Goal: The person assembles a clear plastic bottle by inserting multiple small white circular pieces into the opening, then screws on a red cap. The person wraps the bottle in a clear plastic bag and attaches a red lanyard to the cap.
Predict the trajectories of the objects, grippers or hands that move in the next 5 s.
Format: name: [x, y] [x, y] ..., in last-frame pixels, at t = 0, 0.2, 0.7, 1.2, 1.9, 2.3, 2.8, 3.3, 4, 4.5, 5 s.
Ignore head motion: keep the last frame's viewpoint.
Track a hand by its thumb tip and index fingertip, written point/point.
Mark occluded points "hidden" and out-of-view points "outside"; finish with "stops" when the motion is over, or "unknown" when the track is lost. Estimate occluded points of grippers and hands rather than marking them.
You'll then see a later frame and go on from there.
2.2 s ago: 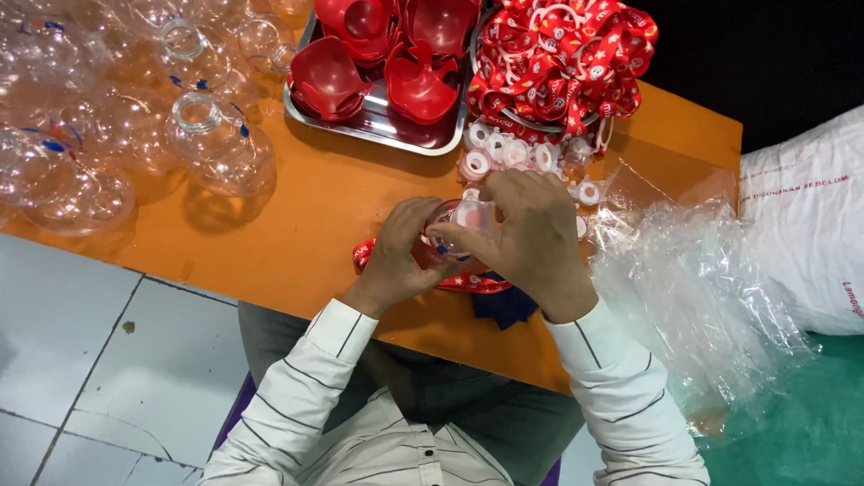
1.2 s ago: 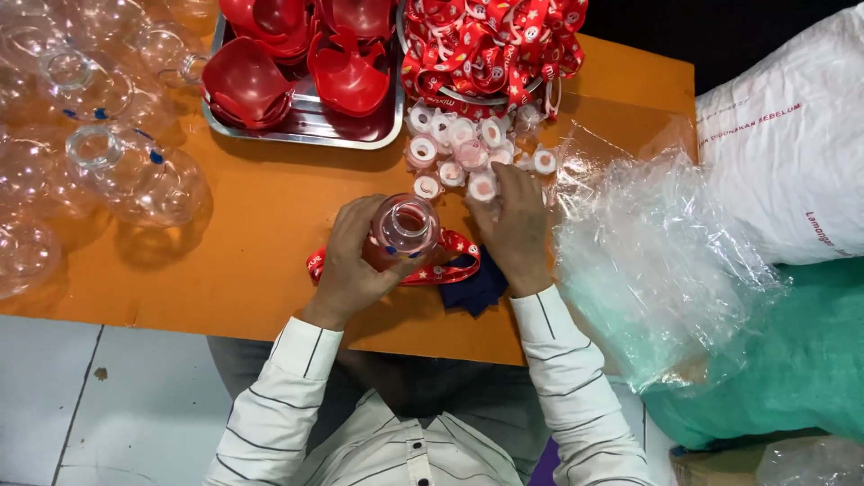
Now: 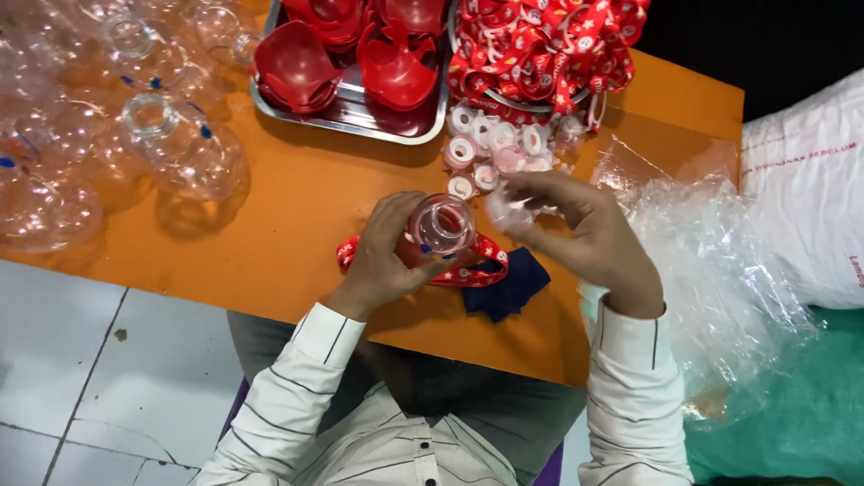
small white and pink cap: [509, 209] [460, 217] [448, 217] [447, 220] [453, 215] [447, 211] [454, 217] [456, 217] [452, 221] stops
right hand: [505, 236]/[502, 185] [465, 241]/[453, 189] [438, 240]/[454, 219] [460, 248]/[430, 195] [422, 222]/[480, 203] [446, 213]/[468, 217] [446, 237]/[444, 207] [433, 231]/[432, 155] [413, 251]/[450, 134] [450, 235]/[451, 222] [439, 236]/[454, 227]

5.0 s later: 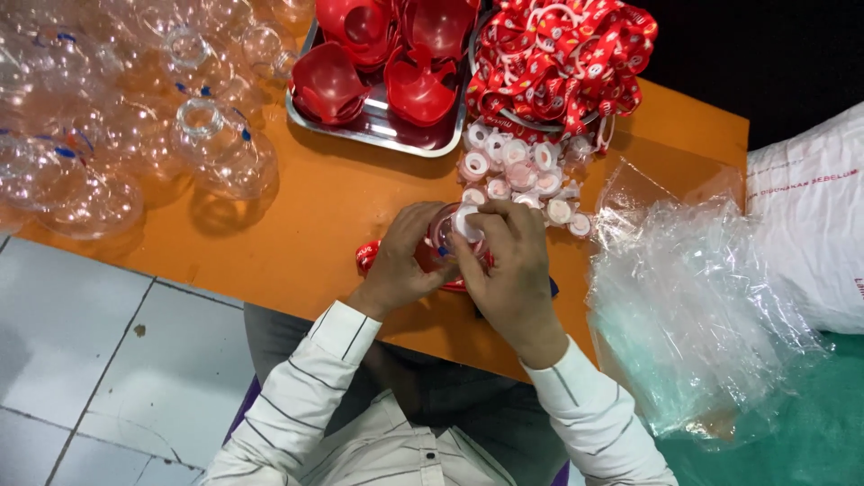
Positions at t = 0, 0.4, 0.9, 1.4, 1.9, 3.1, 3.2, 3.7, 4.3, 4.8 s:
clear plastic bottle with red base: [451, 235] [451, 233] [452, 234] [453, 232] [457, 234] [456, 243] [456, 244] [462, 249] [454, 241] [454, 249]
left hand: [468, 265]/[454, 211] [469, 264]/[455, 210] [470, 264]/[453, 210] [471, 264]/[454, 210] [466, 263]/[456, 211] [468, 280]/[445, 209] [465, 284]/[448, 213] [469, 287]/[445, 203] [469, 272]/[457, 204] [480, 279]/[457, 208]
right hand: [455, 234]/[470, 225] [461, 232]/[467, 232] [469, 243]/[478, 224] [467, 235]/[472, 233] [461, 241]/[505, 172] [454, 281]/[512, 206] [455, 292]/[508, 214] [466, 260]/[500, 204] [458, 236]/[462, 218] [468, 260]/[475, 204]

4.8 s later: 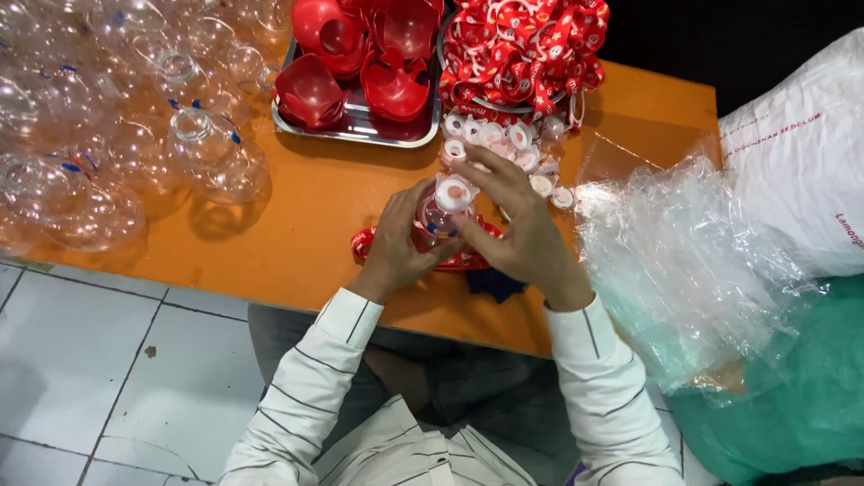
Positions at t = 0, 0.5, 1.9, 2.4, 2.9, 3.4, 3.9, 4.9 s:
small white and pink cap: [454, 193] [455, 193] [463, 196] [539, 161] [520, 172] stops
small white and pink cap: [562, 197] [562, 197] [562, 197] [562, 197] [562, 197] [562, 197] [568, 202] [457, 201]
right hand: [448, 218]/[447, 162] [437, 206]/[439, 162] [443, 212]/[461, 157] [519, 166]/[541, 145] [557, 163]/[558, 150] [578, 204]/[578, 182] [561, 213]/[570, 180] [457, 216]/[449, 193]

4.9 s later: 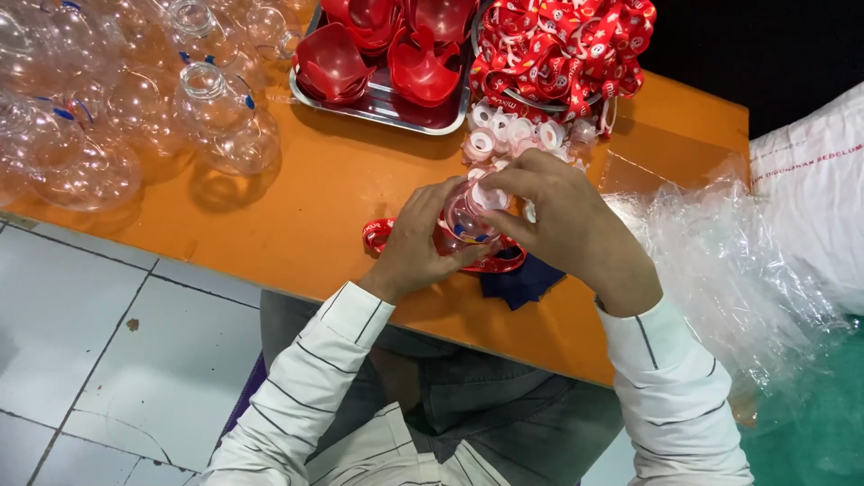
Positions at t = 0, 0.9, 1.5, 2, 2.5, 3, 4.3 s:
clear plastic bottle with red base: [470, 220] [473, 220] [472, 219] [470, 215] [467, 214] [447, 224] [447, 221]
small white and pink cap: [489, 196] [492, 196] [495, 185] [509, 257] [573, 330] [556, 222] hidden
left hand: [493, 255]/[470, 179] [494, 253]/[471, 181] [497, 255]/[475, 182] [492, 251]/[468, 177] [487, 241]/[461, 178] [460, 254]/[451, 187] [463, 253]/[449, 187]
right hand: [486, 213]/[481, 187] [495, 209]/[464, 175] [463, 183]/[508, 180] [512, 145]/[523, 146] [543, 335]/[573, 308] [520, 228]/[537, 200] [469, 154]/[479, 121]

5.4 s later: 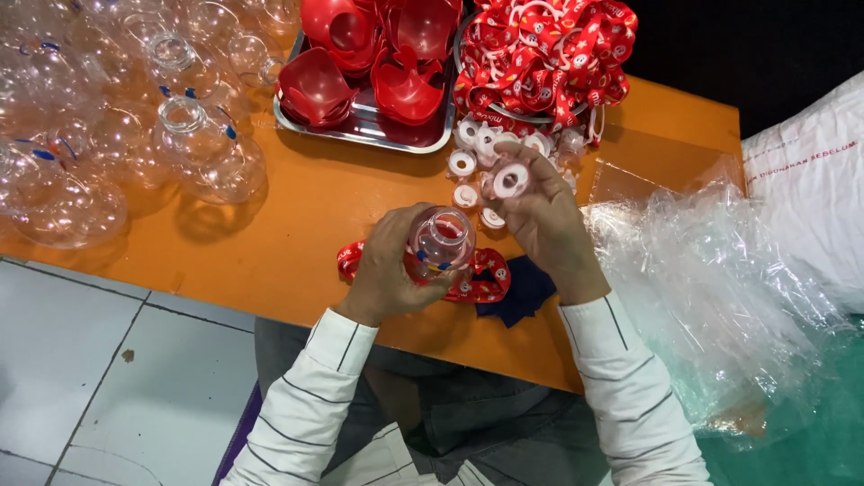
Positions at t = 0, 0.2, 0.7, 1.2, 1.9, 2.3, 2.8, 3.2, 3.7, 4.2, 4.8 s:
small white ring cap: [510, 181] [489, 196] [460, 225] [457, 222] [460, 224] [456, 228] [465, 218] [486, 169] hidden hidden hidden
right hand: [505, 203]/[500, 146] [475, 214]/[491, 163] [437, 245]/[461, 202] [444, 265]/[481, 197] [425, 230]/[486, 216] [445, 240]/[430, 209] [431, 220]/[470, 193] [466, 190]/[467, 157] [479, 191]/[471, 162] [446, 168]/[458, 163] [550, 138]/[558, 125]

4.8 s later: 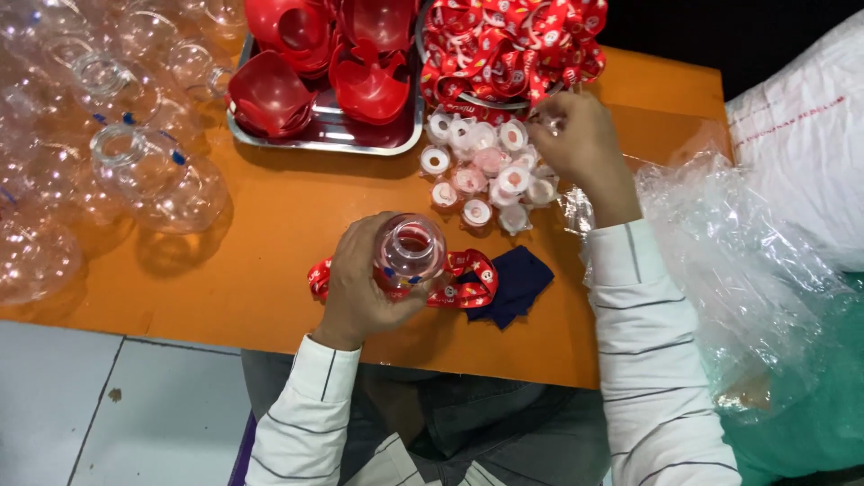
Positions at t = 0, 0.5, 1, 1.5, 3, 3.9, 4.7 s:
small white round cap: [540, 190] [545, 189] [562, 187] [432, 231] [414, 253] stops
right hand: [526, 126]/[533, 110] [540, 211]/[548, 188] [572, 195]/[573, 186] [445, 247]/[448, 219] [442, 269]/[405, 224] [421, 246]/[418, 239] [434, 274]/[409, 227]

